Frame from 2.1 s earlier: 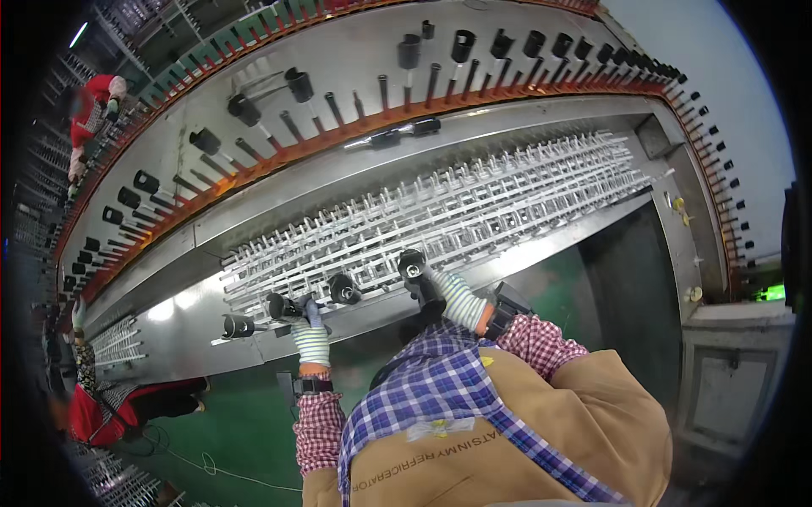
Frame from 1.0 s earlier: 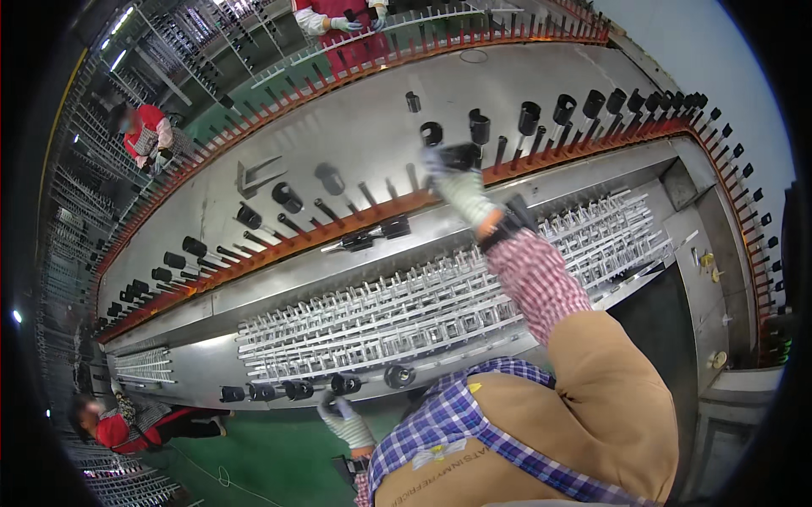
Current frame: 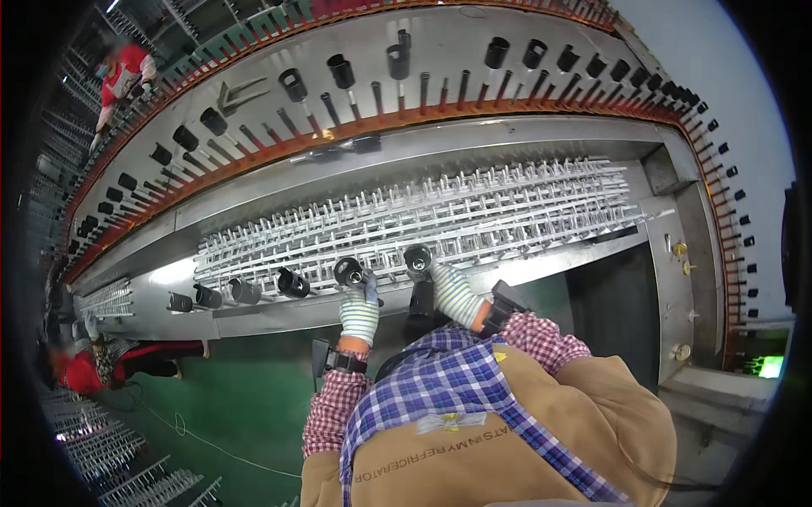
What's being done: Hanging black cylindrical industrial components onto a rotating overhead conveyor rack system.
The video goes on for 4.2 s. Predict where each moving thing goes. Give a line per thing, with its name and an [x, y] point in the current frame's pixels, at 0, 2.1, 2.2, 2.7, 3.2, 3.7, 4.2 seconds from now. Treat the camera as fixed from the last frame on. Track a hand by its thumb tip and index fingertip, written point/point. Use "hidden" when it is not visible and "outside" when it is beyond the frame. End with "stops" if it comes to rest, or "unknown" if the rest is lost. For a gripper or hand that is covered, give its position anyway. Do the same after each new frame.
black cylindrical component: [417, 260] [407, 247] stops
black cylindrical component: [421, 302] [465, 239] stops
black cylindrical component: hidden [547, 190] [540, 209] [524, 233] stops
black cylindrical component: hidden [554, 225] [546, 246] [570, 224] [554, 231] stops
left hand: [372, 279]/[372, 290] [453, 274]/[443, 262] [449, 270]/[438, 260] [459, 250]/[438, 255] [422, 270]/[409, 259] [395, 269]/[391, 265] [501, 266]/[492, 257]
right hand: [427, 270]/[423, 265] [540, 208]/[524, 215] [527, 229]/[507, 234] [541, 228]/[535, 230] [588, 111]/[588, 105] [633, 100]/[622, 105] [637, 111]/[631, 109]

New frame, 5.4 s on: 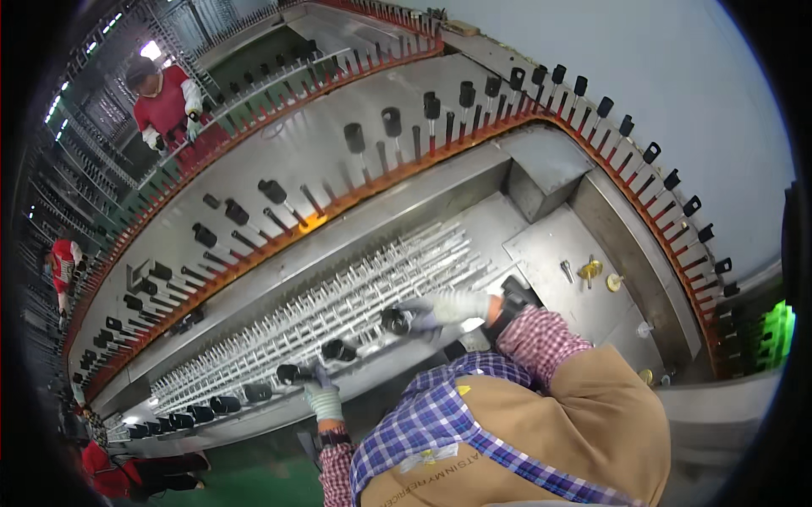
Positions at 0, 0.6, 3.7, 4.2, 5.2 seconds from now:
black cylindrical component: [396, 321] [383, 364] hidden hidden hidden
left hand: [319, 366]/[318, 371] [309, 383]/[301, 377] outside outside [212, 447]/[219, 448]
right hand: [414, 324]/[407, 314] [444, 151]/[441, 161] unknown

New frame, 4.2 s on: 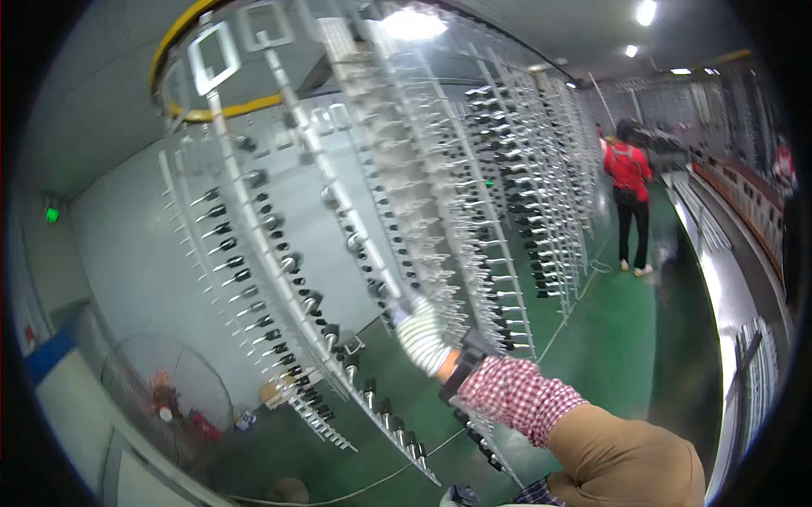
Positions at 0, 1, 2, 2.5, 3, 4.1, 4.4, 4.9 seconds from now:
long metal peg rack: hidden hidden hidden hidden [732, 425] [719, 443] [710, 475] [704, 453]
left hand: [451, 488]/[459, 486] [702, 377]/[699, 388] [756, 302]/[758, 301] [744, 272]/[745, 276] [751, 275]/[752, 276] unknown

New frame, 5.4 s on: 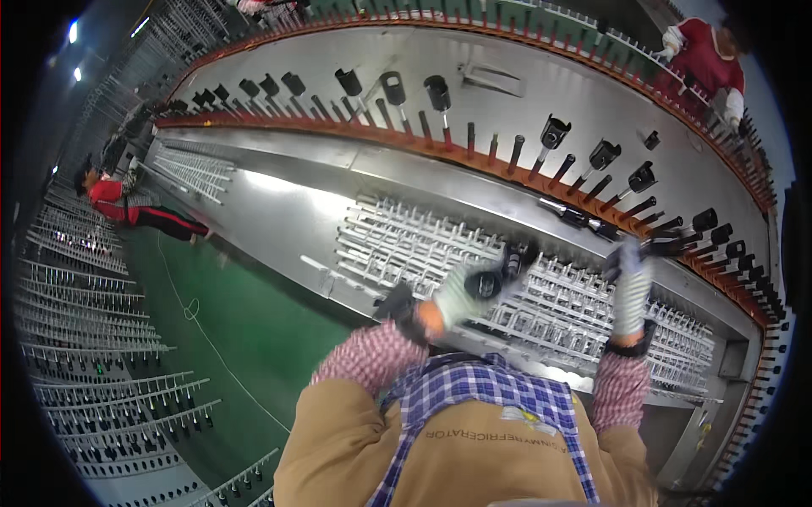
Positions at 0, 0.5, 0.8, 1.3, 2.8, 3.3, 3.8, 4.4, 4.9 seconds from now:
black cylindrical component: [515, 260] [343, 265] [346, 253] stops
black cylindrical component: [483, 285] [352, 303] [359, 332] [402, 284] hidden [417, 287] stops
black cylindrical component: [665, 245] [488, 298] [477, 303] [470, 314] [456, 304] stops
black cylindrical component: hidden hidden hidden hidden [620, 168] [609, 129] [504, 365] [484, 306] [484, 306]
black cylindrical component: hidden hidden hidden hidden [590, 158] [631, 163] [538, 398] [476, 384] [523, 333]
black cylindrical component: hidden hidden hidden hidden hidden hidden [725, 242] [617, 351] [558, 337]
left hand: [472, 243]/[487, 238] [366, 284]/[355, 279] [387, 311]/[385, 296] [410, 302]/[400, 292] [601, 178]/[593, 166] [634, 169]/[623, 172] [521, 365]/[514, 357] [486, 345]/[476, 335] [524, 327]/[517, 319]
right hand: [633, 237]/[619, 247] [461, 306]/[461, 313] [453, 308]/[454, 308] [436, 319]/[437, 315] [608, 325]/[599, 318] [670, 314]/[669, 307] [693, 235]/[690, 236] [580, 355]/[570, 354] [541, 352]/[548, 345]

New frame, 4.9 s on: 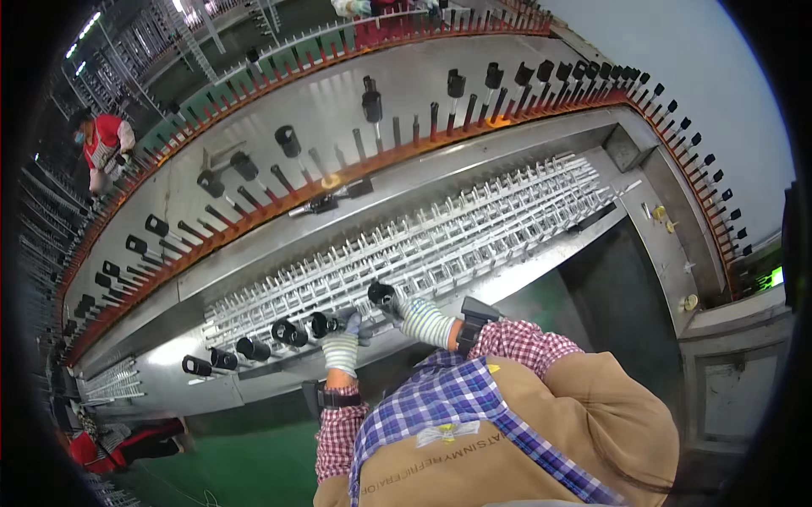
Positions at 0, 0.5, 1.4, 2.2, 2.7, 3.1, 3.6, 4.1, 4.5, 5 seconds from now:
black cylindrical component: [325, 324] [334, 302] stops
black cylindrical component: hidden hidden [561, 74] [421, 267] stops
black cylindrical component: hidden hidden [560, 93] [477, 284] [467, 258] [463, 248] stops
black cylindrical component: hidden hidden hidden hidden hidden hidden hidden [569, 116] [493, 227] [491, 238]
black cylindrical component: hidden hidden hidden hidden hidden hidden [606, 103] [583, 132] [510, 251] [521, 222]
left hand: [358, 312]/[354, 309] [345, 333]/[336, 333] [376, 331]/[354, 337] [390, 294]/[370, 300] [377, 310]/[361, 309] [367, 329]/[354, 336] [444, 286]/[425, 283] [446, 267]/[444, 277] [450, 269]/[434, 277] [443, 277]/[428, 260]
right hand: [392, 316]/[396, 305] [474, 142]/[476, 139] [542, 87]/[539, 91] [464, 265]/[449, 267] [479, 273]/[463, 273] [520, 103]/[522, 102] [593, 100]/[592, 105] [553, 139]/[545, 147] [500, 257]/[487, 241] [507, 239]/[506, 247]

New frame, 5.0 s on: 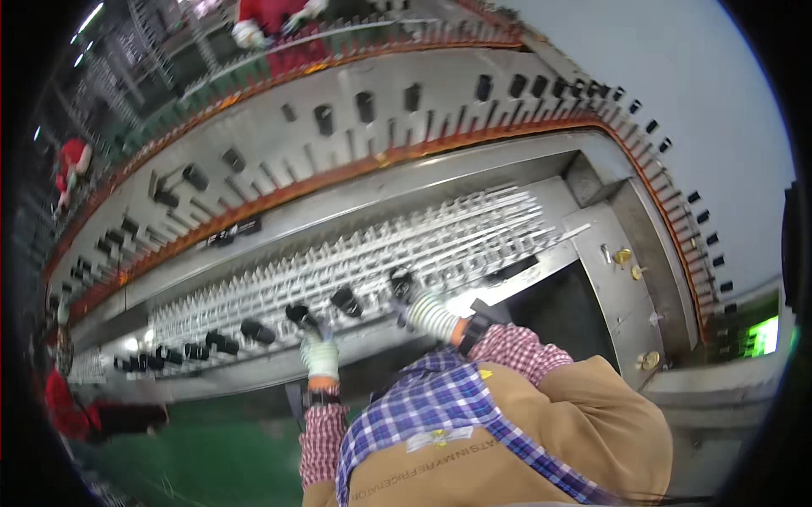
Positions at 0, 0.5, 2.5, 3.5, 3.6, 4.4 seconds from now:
black cylindrical component: hidden hidden [474, 247] [483, 324] stops
black cylindrical component: hidden hidden [457, 290] [471, 284] [482, 288] [455, 338]
left hand: [332, 333]/[314, 315] [308, 342]/[294, 340] [395, 288]/[373, 293] [376, 303]/[366, 305] [374, 304]/[365, 305] [369, 351]/[359, 348]
right hand: [393, 301]/[398, 307] [492, 168]/[489, 167] [451, 266]/[437, 273] [475, 293]/[464, 285] [488, 291]/[472, 286] [621, 145]/[612, 140]

